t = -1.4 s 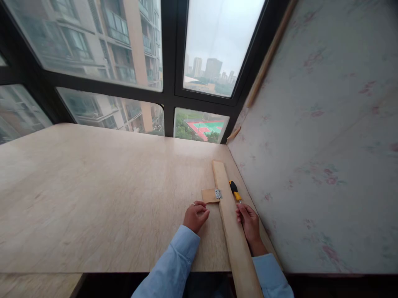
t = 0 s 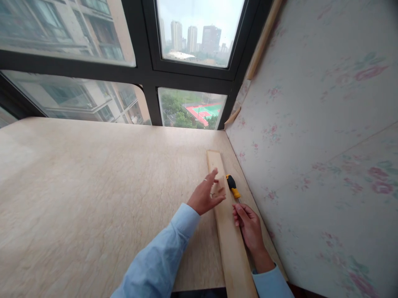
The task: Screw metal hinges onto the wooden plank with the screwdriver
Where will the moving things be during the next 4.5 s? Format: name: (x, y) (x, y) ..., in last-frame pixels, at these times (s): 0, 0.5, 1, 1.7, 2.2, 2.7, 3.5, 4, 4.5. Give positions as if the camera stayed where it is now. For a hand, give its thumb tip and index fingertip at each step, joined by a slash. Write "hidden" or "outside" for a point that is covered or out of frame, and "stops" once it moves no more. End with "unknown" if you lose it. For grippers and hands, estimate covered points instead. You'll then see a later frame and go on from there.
long wooden plank: (227, 215) (227, 215) (219, 220) (173, 231) (127, 235) (102, 237) (102, 242) stops
small wooden piece: (215, 189) (222, 193) (217, 188) (171, 201) (128, 199) (111, 195) (111, 195) (114, 193) (112, 196)
metal hinge: (213, 193) (213, 193) (214, 187) (163, 200) (114, 199) (99, 196) stops
left hand: (223, 199)/(218, 170) (214, 209)/(207, 198) (216, 210)/(221, 207) (166, 227)/(173, 224) (120, 221)/(129, 217) (99, 218)/(101, 210) (115, 209)/(100, 207) (124, 201)/(96, 190) (124, 203)/(93, 192)
right hand: (236, 207)/(233, 208) (235, 210)/(235, 206) (222, 213)/(225, 200) (186, 223)/(190, 206) (136, 217)/(146, 196) (141, 232)/(143, 221) (174, 240)/(172, 232) (175, 239)/(174, 232) (176, 238)/(176, 230)

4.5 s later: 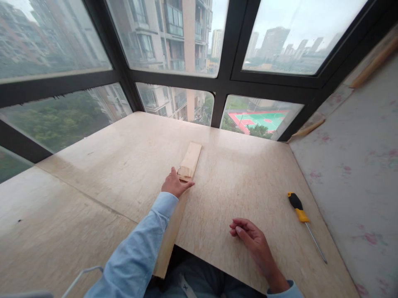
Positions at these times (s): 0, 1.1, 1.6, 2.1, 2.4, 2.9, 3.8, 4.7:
small wooden piece: (185, 174) (170, 166) stops
left hand: (192, 182)/(173, 167) (164, 165)/(171, 171) (172, 173)/(171, 174) stops
right hand: (238, 227)/(234, 221) (236, 225)/(232, 221) (187, 183)/(186, 181) (175, 175)/(177, 176) stops

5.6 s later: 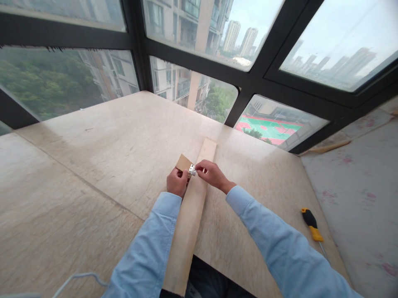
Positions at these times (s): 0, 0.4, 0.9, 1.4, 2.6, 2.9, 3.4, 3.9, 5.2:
right hand: (197, 171)/(194, 171) (197, 157)/(194, 157) (192, 161)/(191, 162) (192, 166)/(193, 168) stops

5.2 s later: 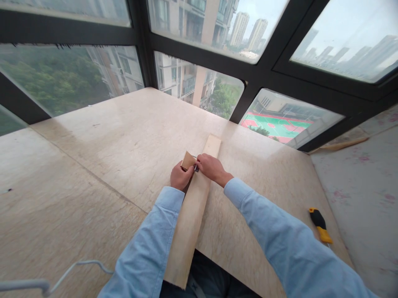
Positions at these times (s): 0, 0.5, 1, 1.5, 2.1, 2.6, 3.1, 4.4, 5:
small wooden piece: (188, 161) (188, 160) (188, 160) (188, 160) (189, 160) (189, 161) (188, 160) (178, 161) (178, 161)

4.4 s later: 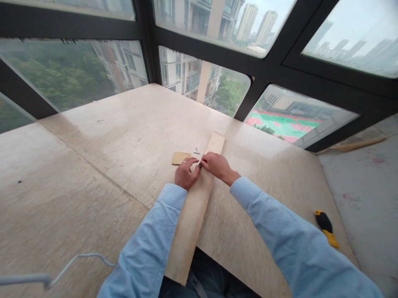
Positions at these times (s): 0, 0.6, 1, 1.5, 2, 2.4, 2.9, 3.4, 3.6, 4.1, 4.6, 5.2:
metal hinge: hidden (195, 167) (196, 167) (197, 168) (201, 164) (198, 166) (199, 166) (199, 166) (199, 166) (202, 163) stops
yellow and black screwdriver: (331, 238) (331, 238) (331, 238) (331, 238) (331, 238) (331, 238) (331, 238) (331, 238) (331, 238) (331, 238) (331, 238) (340, 237)
right hand: (202, 162)/(203, 164) (204, 160)/(202, 160) (203, 161)/(202, 163) (204, 149)/(201, 150) (205, 153)/(200, 153) (201, 169)/(201, 170) (201, 168)/(202, 170) (204, 168)/(204, 171) (205, 167)/(204, 170) (207, 170)/(205, 168) (278, 205)/(276, 202) (328, 233)/(331, 233)

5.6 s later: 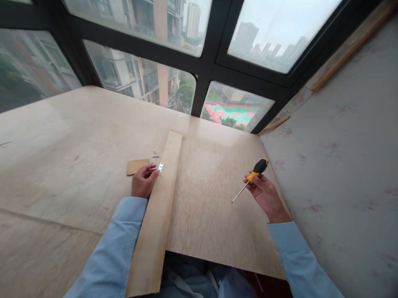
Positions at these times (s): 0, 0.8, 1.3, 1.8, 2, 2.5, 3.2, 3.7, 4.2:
yellow and black screwdriver: (252, 176) (141, 148) (142, 145) (140, 148) (147, 149) (149, 150) (150, 154) (153, 155) (155, 155)
right hand: (252, 176)/(249, 174) (167, 159)/(170, 153) (169, 156)/(172, 149) (165, 162)/(164, 153) (163, 160)/(163, 146) (157, 156)/(167, 140) (160, 157)/(172, 134) (160, 159)/(168, 139) (161, 159)/(172, 141)

